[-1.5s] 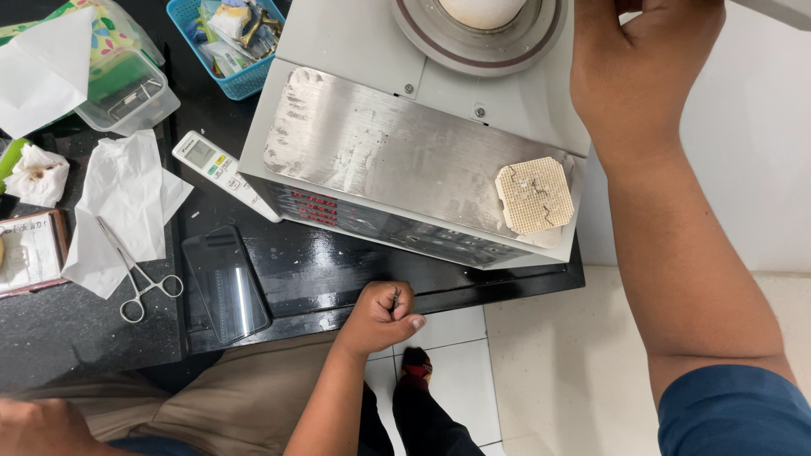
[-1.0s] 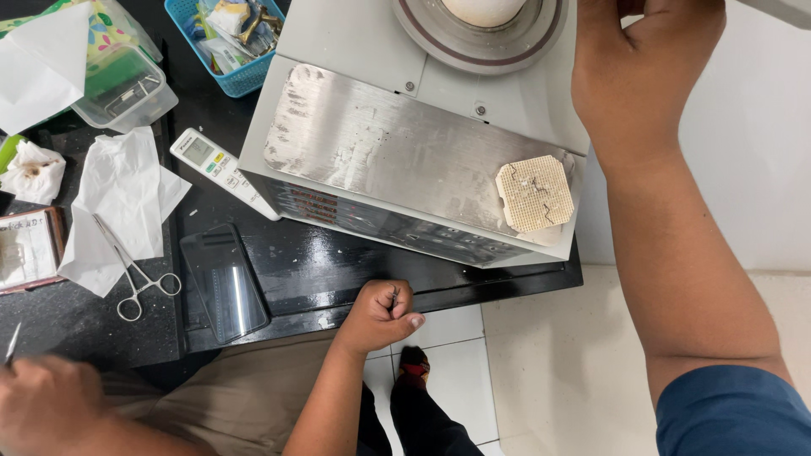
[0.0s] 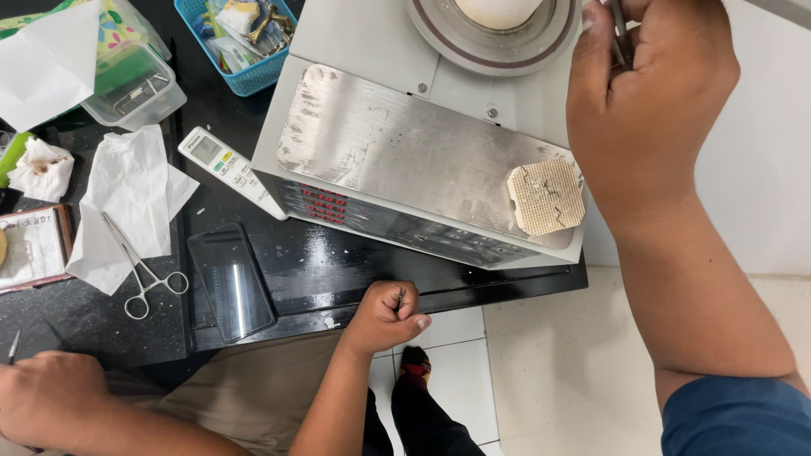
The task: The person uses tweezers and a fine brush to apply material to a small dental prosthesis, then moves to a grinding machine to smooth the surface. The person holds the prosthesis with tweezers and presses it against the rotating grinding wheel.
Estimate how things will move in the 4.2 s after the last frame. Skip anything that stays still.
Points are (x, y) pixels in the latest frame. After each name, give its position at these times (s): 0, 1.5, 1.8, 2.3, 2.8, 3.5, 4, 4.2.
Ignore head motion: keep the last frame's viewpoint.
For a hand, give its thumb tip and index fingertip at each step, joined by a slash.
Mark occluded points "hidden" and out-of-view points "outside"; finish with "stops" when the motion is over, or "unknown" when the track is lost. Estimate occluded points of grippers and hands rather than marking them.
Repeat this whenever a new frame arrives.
right hand: (608, 37)/(604, 29) (596, 19)/outside (597, 14)/(587, 3) (593, 22)/(583, 6) (594, 21)/(581, 31) (594, 32)/(579, 8) (593, 25)/(579, 14) (592, 34)/(581, 12)

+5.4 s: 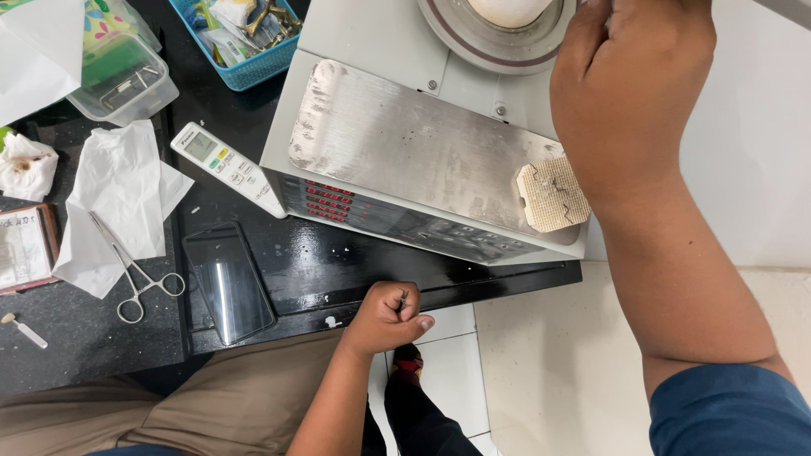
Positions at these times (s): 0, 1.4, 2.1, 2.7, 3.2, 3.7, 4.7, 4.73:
curved-tip metal tweezers: hidden (592, 50) (602, 52) (606, 49) (605, 43) (605, 38) (602, 29) (602, 29)
right hand: (608, 16)/(596, 25) (606, 6)/(606, 2) (606, 23)/(634, 7) (612, 7)/outside (600, 30)/(589, 23) (603, 27)/(594, 44) (601, 21)/(586, 27) (601, 20)/(585, 26)

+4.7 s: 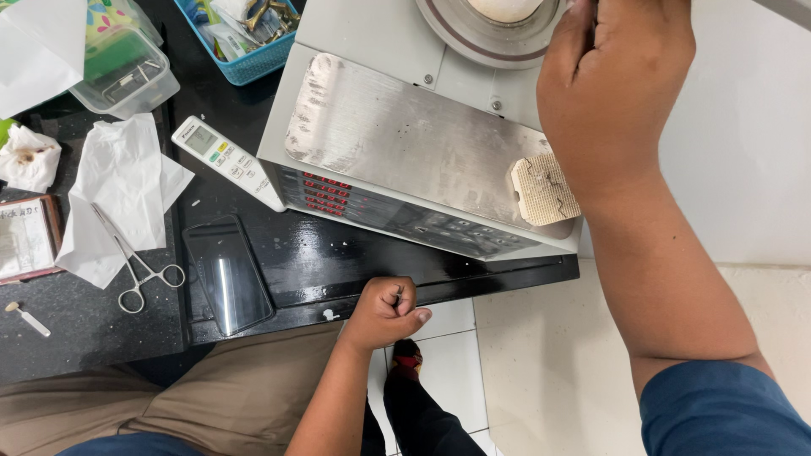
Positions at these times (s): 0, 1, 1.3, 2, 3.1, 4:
curved-tip metal tweezers: (398, 298) (399, 298) (398, 297) (398, 283) stops
curved-tip metal tweezers: (594, 23) (598, 19) (599, 20) (547, 319) (569, 264) (561, 285)
left hand: (426, 312)/(395, 314) (426, 312)/(396, 315) (426, 313)/(395, 314) (426, 296)/(400, 300) (426, 287)/(399, 298) (425, 288)/(398, 297)
right hand: (594, 14)/(578, 20) (597, 11)/(582, 19) (598, 9)/(584, 18) (518, 312)/(527, 306) (509, 248)/(557, 258) (505, 264)/(549, 278)

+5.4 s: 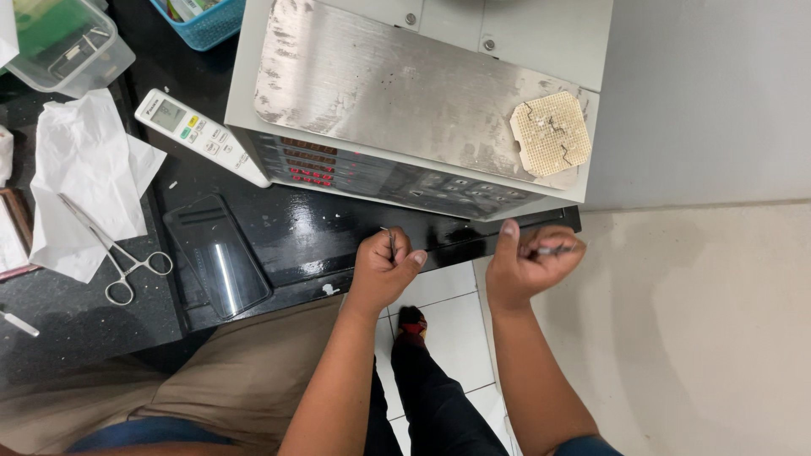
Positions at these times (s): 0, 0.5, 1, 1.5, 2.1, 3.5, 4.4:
curved-tip metal tweezers: (392, 244) (379, 239) (375, 237) (398, 301) outside outside outside
curved-tip metal tweezers: (550, 252) (414, 252) (405, 244) (483, 301) (644, 338) (468, 442) (424, 299)
left hand: (423, 249)/(399, 260) (411, 233)/(390, 249) (406, 225)/(393, 240) (416, 273)/(408, 286) outside outside outside
right hand: (500, 222)/(535, 237) (421, 242)/(417, 197) (404, 247)/(418, 189) (479, 318)/(476, 307) (637, 347)/(615, 335) outside/(442, 436) (433, 313)/(418, 217)

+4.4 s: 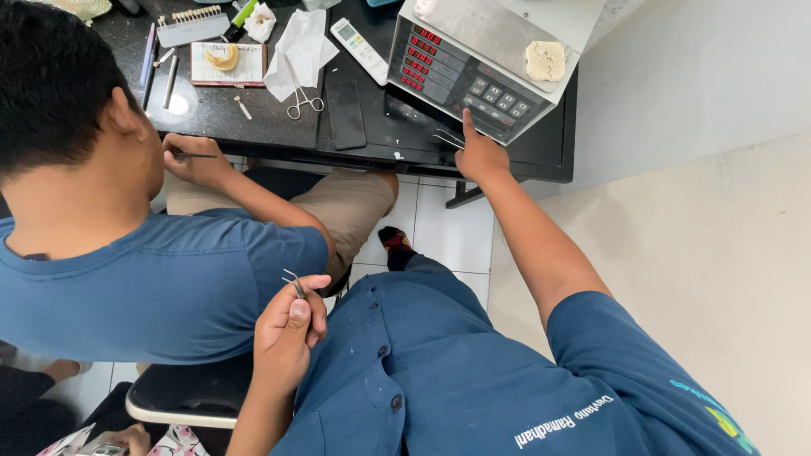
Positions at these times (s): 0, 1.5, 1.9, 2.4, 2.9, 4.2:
curved-tip metal tweezers: (299, 290) (295, 257) (295, 258) (302, 252) (304, 253) (313, 255)
curved-tip metal tweezers: (454, 142) (481, 153) (481, 150) (482, 150) (482, 147) (409, 122)
left hand: (302, 300)/(326, 283) (295, 265)/(322, 254) (298, 267)/(323, 255) (304, 261)/(330, 251) (306, 261)/(332, 250) (311, 248)/(333, 233)
right hand: (456, 150)/(463, 93) (481, 165)/(510, 115) (483, 161)/(511, 109) (483, 161)/(511, 111) (481, 156)/(512, 108) (405, 117)/(413, 112)

